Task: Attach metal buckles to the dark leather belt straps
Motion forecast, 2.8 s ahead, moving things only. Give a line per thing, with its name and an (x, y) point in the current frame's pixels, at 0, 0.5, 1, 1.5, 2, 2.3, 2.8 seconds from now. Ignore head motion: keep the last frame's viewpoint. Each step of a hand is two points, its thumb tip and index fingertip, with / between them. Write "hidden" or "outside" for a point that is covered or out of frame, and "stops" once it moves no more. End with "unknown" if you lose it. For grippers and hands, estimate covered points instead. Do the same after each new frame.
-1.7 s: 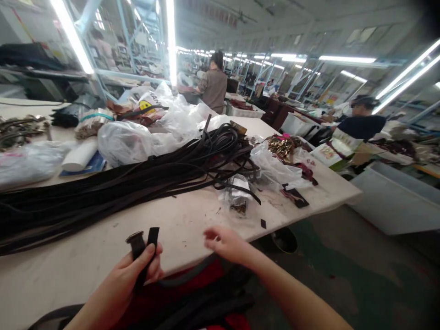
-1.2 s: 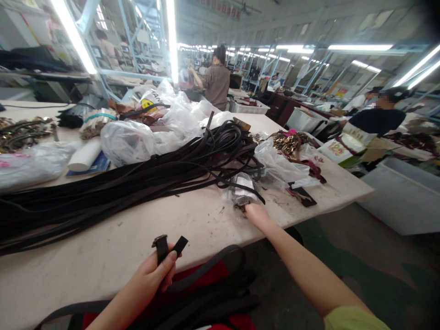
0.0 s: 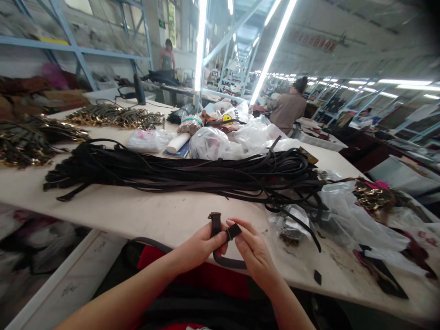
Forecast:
dark leather strap with slider buckle: (230, 263) (155, 235) (151, 227) (149, 236) (154, 231) (160, 222) (158, 228)
small metal buckle ring: (229, 235) (242, 243) hidden hidden hidden hidden hidden
left hand: (230, 230)/(227, 245) (220, 222)/(223, 222) (218, 225)/(225, 222) (230, 225)/(221, 230) (225, 234)/(219, 236) (223, 231)/(221, 234) (230, 240)/(226, 241)
right hand: (236, 236)/(226, 222) (248, 217)/(242, 222) (231, 217)/(225, 219) (233, 226)/(226, 228) (233, 231)/(226, 225) (232, 229)/(225, 223) (235, 234)/(227, 226)

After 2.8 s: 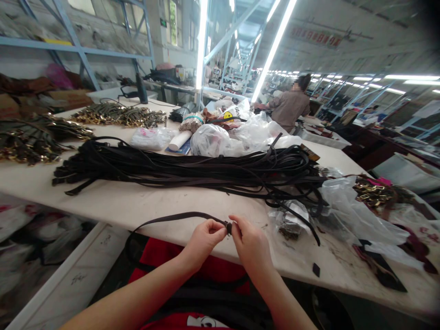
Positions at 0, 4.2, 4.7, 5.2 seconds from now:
dark leather strap with slider buckle: hidden (203, 232) (277, 223) (242, 223)
right hand: (234, 225)/(227, 218) outside (264, 228)/(258, 244) (289, 232)/(283, 229)

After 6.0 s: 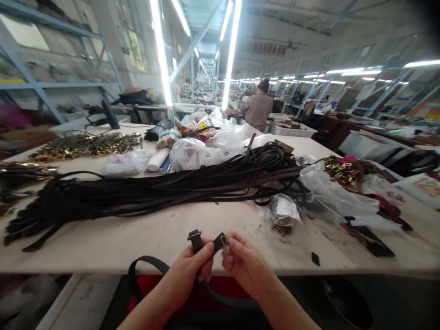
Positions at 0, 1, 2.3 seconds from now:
dark leather strap with slider buckle: (151, 261) (133, 265) (140, 263)
small metal buckle ring: (225, 241) (209, 271) hidden
left hand: (213, 243)/(215, 248) (206, 243)/(213, 244) (216, 253)/(209, 254)
right hand: (230, 242)/(230, 240) (215, 249)/(206, 251) (215, 266)/(201, 270)

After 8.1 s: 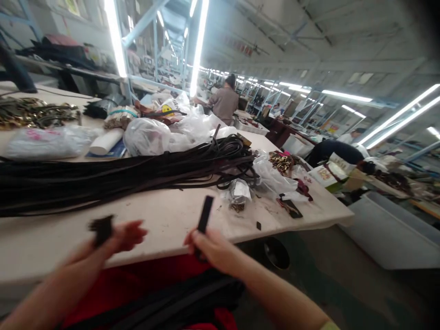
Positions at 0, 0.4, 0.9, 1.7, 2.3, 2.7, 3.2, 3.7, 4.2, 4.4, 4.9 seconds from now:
dark leather strap with slider buckle: (204, 218) (193, 243) (193, 245) (180, 228) (180, 229) (185, 227) (78, 263) (68, 263) (63, 271) (63, 269) (61, 260)
small metal buckle ring: hidden hidden (239, 209) (189, 221) (187, 222) (181, 233) (187, 241) (193, 249) (200, 258) (199, 265) hidden
left hand: (160, 225)/(164, 230) (164, 219)/(166, 233) (178, 218)/(170, 241) (180, 225)/(183, 235) (178, 227)/(180, 238) (178, 226)/(179, 237) (173, 222)/(178, 223) (167, 223)/(175, 222) (163, 223)/(170, 223) (162, 227)/(169, 227) (164, 225)/(161, 233)
right hand: (192, 232)/(186, 247) (231, 212)/(229, 213) (242, 213)/(241, 211) (199, 225)/(196, 224) (198, 228)/(190, 221) (196, 230)/(188, 223) (183, 214)/(181, 224) (177, 213)/(172, 215) (172, 207)/(169, 207) (169, 211)/(165, 212) (171, 222)/(166, 225)

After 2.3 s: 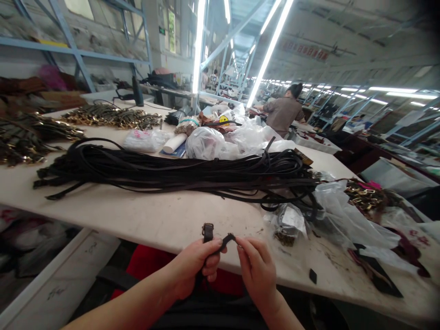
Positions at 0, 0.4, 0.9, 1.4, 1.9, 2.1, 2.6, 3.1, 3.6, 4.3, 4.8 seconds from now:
dark leather strap with slider buckle: (224, 242) (231, 242) (147, 240) (142, 237) (138, 241) (138, 239) (140, 235) (151, 241) (159, 230) (156, 230) (151, 235)
small metal buckle ring: (232, 237) (226, 247) (231, 259) (236, 272) (242, 286) (240, 293) hidden hidden hidden hidden hidden
left hand: (224, 239)/(223, 251) (225, 239)/(223, 250) (219, 231)/(222, 233) (213, 230)/(219, 231) (209, 228)/(213, 230) (207, 231)/(212, 233) (214, 235)/(208, 240) unknown
right hand: (243, 248)/(236, 237) (241, 251)/(234, 238) (233, 229)/(227, 238) (228, 227)/(220, 224) (225, 219)/(219, 215) (221, 221)/(214, 218) (220, 232)/(214, 234) (229, 249)/(220, 241) (226, 241)/(218, 235) (221, 245)/(216, 235) (216, 252)/(215, 237)

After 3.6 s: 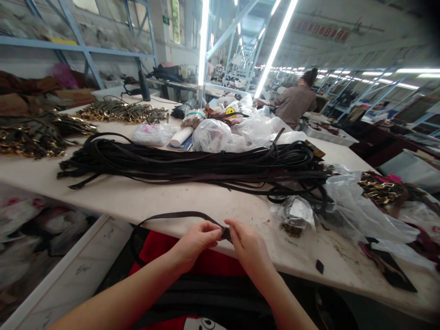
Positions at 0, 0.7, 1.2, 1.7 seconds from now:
dark leather strap with slider buckle: (168, 215) (166, 216) (162, 220) (206, 220)
left hand: (224, 232)/(222, 234) (219, 234)/(221, 231) (223, 232)/(221, 231) (172, 207)/(166, 203)
right hand: (231, 228)/(224, 223) (227, 232)/(222, 222) (222, 237)/(221, 224) (242, 235)/(237, 226)

